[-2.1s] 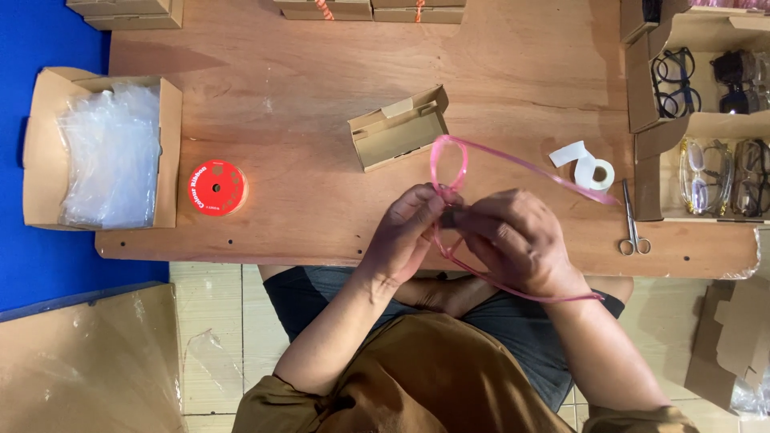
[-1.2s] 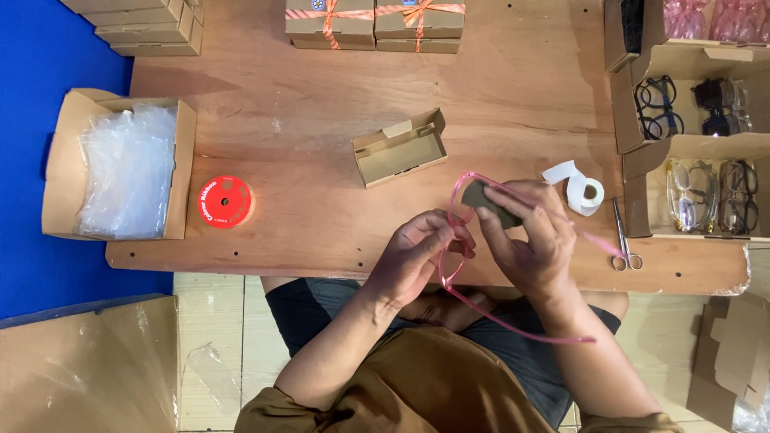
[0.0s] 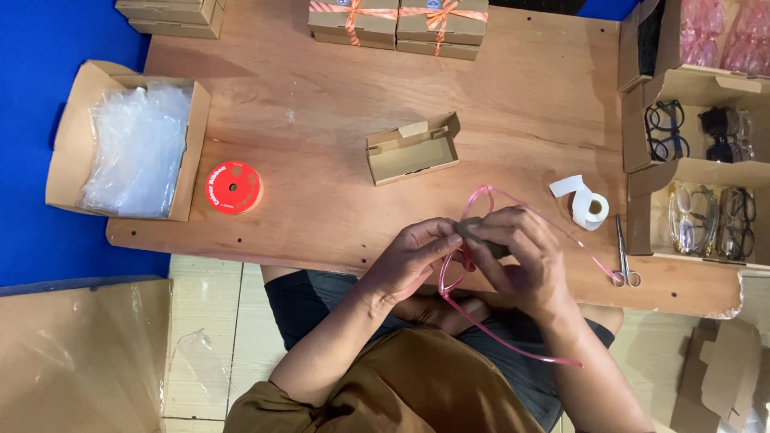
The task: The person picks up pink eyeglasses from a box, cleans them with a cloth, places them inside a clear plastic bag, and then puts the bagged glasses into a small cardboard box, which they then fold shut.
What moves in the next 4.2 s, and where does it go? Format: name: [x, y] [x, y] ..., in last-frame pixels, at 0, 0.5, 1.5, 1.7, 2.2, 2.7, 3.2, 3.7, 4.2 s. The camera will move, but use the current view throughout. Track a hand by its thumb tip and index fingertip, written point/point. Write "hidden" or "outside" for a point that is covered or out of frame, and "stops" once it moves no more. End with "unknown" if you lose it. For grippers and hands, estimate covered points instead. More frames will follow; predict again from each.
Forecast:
pink eyeglasses: [461, 241] [448, 237] [458, 237] [454, 242] [429, 253] [408, 264] [406, 268] [410, 268] [402, 266]
dark cleaning cloth: [479, 233] [610, 198] [452, 243] [447, 251] [426, 289] [405, 304] [403, 305] [403, 319] [397, 318]
left hand: [457, 240]/[460, 244] [440, 246]/[444, 244] [452, 250]/[450, 240] [449, 257]/[454, 242] [422, 261]/[427, 258] [409, 272]/[414, 275] [407, 276]/[412, 277] [414, 280]/[418, 280] [404, 274]/[408, 276]
right hand: [471, 234]/[471, 229] [613, 205]/[624, 192] [460, 250]/[456, 244] [458, 259]/[453, 251] [428, 294]/[425, 284] [407, 316]/[405, 308] [405, 324]/[403, 312] [410, 325]/[410, 314] [403, 329]/[403, 320]

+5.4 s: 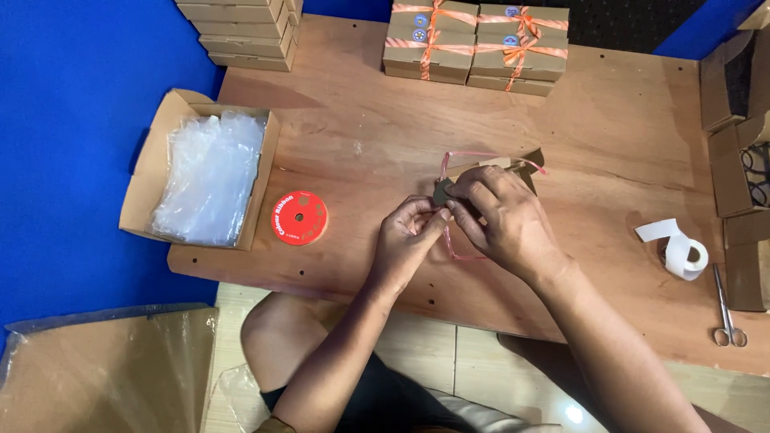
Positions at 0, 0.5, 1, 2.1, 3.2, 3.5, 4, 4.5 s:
pink eyeglasses: [446, 204] [444, 196] [443, 194] [482, 196] [477, 179] [482, 185] [478, 193] [460, 192]
dark cleaning cloth: [443, 192] [441, 177] [450, 140] [489, 168] [488, 148] [491, 186] [484, 211] [472, 212]
left hand: [449, 217]/[447, 211] [445, 205]/[442, 196] [450, 209]/[444, 199] [488, 207]/[483, 197] [482, 192]/[477, 182] [472, 189]/[482, 196] [475, 200]/[476, 202] [461, 195]/[464, 199]
right hand: [450, 200]/[459, 200] [447, 186]/[455, 180] [455, 152]/[464, 152] [491, 178]/[492, 173] [489, 156]/[490, 149] [496, 191]/[493, 187] [488, 219]/[488, 214] [476, 224]/[484, 220]

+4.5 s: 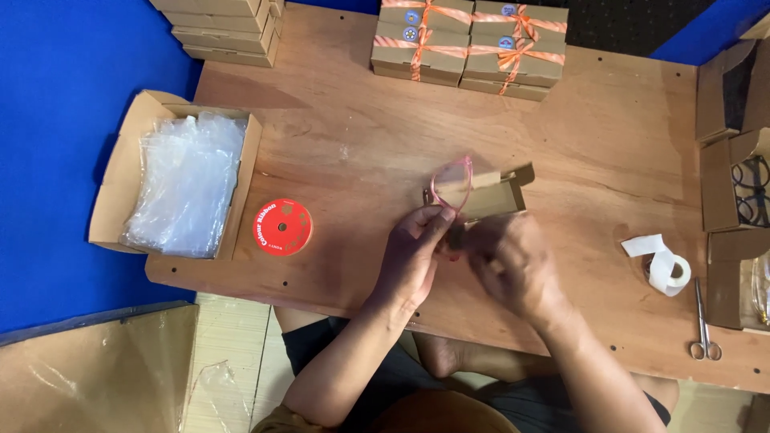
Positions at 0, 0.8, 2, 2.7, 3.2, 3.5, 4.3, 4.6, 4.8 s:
pink eyeglasses: [451, 209] [425, 250] [473, 259] [471, 269] [469, 272] [463, 268] [475, 257] [491, 249] [498, 245]
dark cleaning cloth: [461, 237] [700, 225] [685, 237] stops
left hand: [451, 213]/[456, 216] [428, 253]/[438, 254] [441, 247]/[441, 216] [441, 249]/[443, 220] [439, 254]/[448, 240] [437, 251]/[445, 245] [424, 253]/[419, 242] [363, 269]/[359, 262] [338, 278]/[332, 268]
right hand: [465, 248]/[473, 244] [695, 227]/[711, 229] [527, 259]/[541, 240] [503, 275]/[488, 265] [503, 277]/[504, 249] [498, 272]/[499, 252] [523, 266]/[513, 262] [533, 258]/[525, 255] [542, 257]/[532, 252]

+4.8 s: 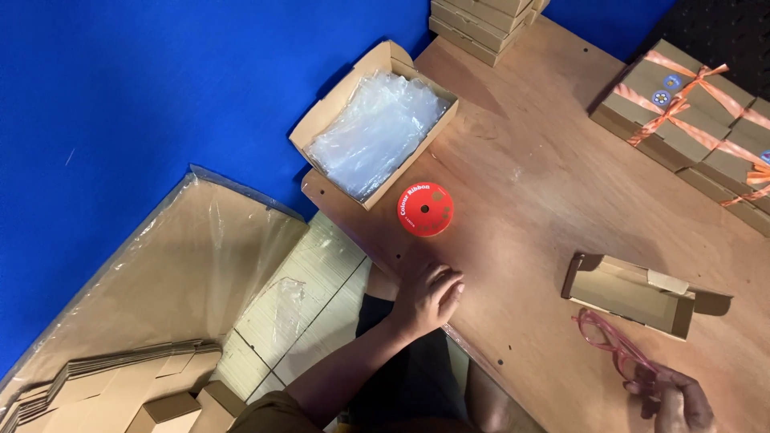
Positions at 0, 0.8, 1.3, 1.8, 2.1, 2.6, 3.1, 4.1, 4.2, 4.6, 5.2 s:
pink eyeglasses: [615, 345] [612, 326] [612, 326] [612, 326] [612, 326] [612, 326] [612, 326] [613, 332] [618, 335] [569, 365] [572, 357]
clear plastic bag: hidden hidden hidden hidden [410, 100] [445, 139] [557, 268] [571, 265] [569, 261] [574, 259] [594, 267]
left hand: [461, 286]/[462, 274] [457, 282]/[456, 280] [456, 270]/[453, 270] [456, 268]/[453, 267] [457, 268]/[452, 268] [459, 275]/[455, 272] [454, 274]/[466, 262] [556, 294]/[546, 297] [556, 287]/[547, 294] [558, 285]/[550, 293] [579, 299]/[570, 303]
right hand: [667, 390]/[655, 377] [678, 335]/[674, 327] [413, 127]/[420, 116] [405, 98]/[409, 99] [415, 85]/[416, 81] [492, 116]/[488, 117] [644, 243]/[633, 258] [624, 350]/[640, 347] [620, 354]/[639, 359] [567, 394]/[593, 364] [565, 381]/[581, 362]

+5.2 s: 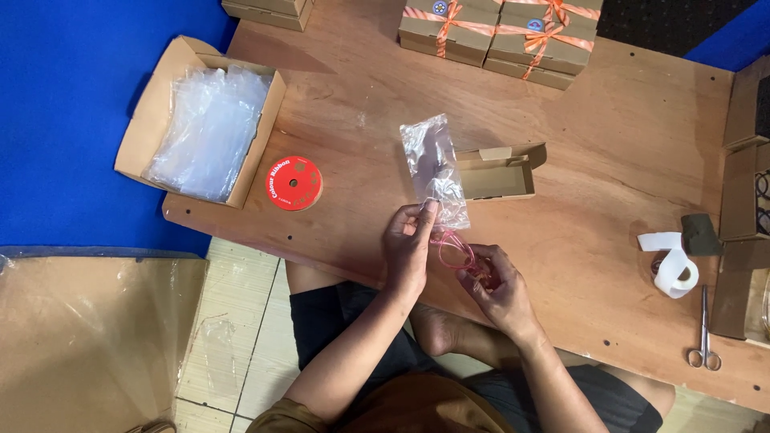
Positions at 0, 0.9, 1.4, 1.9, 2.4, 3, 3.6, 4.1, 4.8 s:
pink eyeglasses: [463, 256] [475, 243] [476, 243] [484, 247] [489, 247] [493, 244] [482, 241] [480, 238] [485, 244]
clear plastic bag: [434, 172] [427, 198] [429, 198] [432, 198] [443, 212] [452, 213] [452, 225] [457, 224] [465, 230]
left hand: [434, 202]/[433, 210] [447, 214]/[437, 210] [450, 217]/[440, 211] [453, 219]/[453, 221] [452, 220]/[460, 232] [481, 248]/[476, 242] [486, 258]/[483, 241] [505, 272]/[502, 261] [508, 274]/[504, 264]
right hand: [462, 277]/[468, 256] [474, 262]/[483, 245] [475, 261]/[482, 247] [477, 259]/[496, 237] [484, 259]/[498, 239] [492, 262]/[494, 245] [515, 243]/[497, 243] [533, 226]/[513, 214] [506, 276]/[506, 236]

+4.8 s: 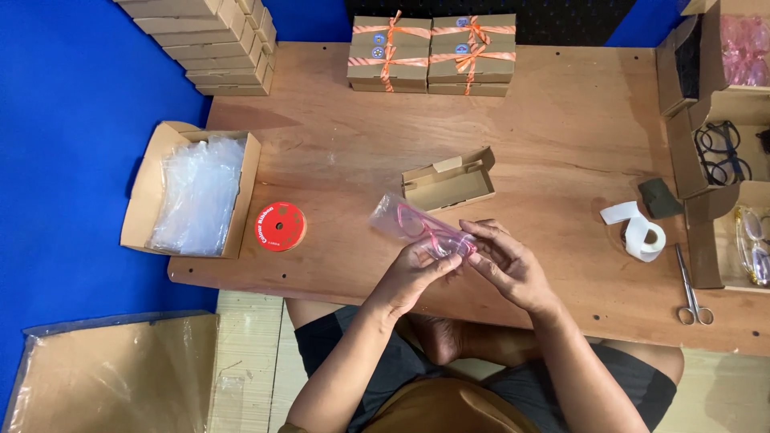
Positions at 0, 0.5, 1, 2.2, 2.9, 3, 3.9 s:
pink eyeglasses: [433, 233] [422, 230] [426, 230] [448, 230] [460, 229] stops
clear plastic bag: [422, 227] [412, 224] [421, 228] [447, 228] [461, 228] stops
left hand: [465, 257]/[462, 250] [457, 259]/[459, 252] [448, 251]/[435, 226] [411, 227]/[411, 216] [419, 232]/[419, 216] stops
right hand: [469, 261]/[461, 225] [471, 255]/[456, 236] [473, 248]/[470, 252] [490, 237]/[488, 231] [497, 234]/[499, 230] [495, 234]/[500, 229] [503, 234]/[502, 224]

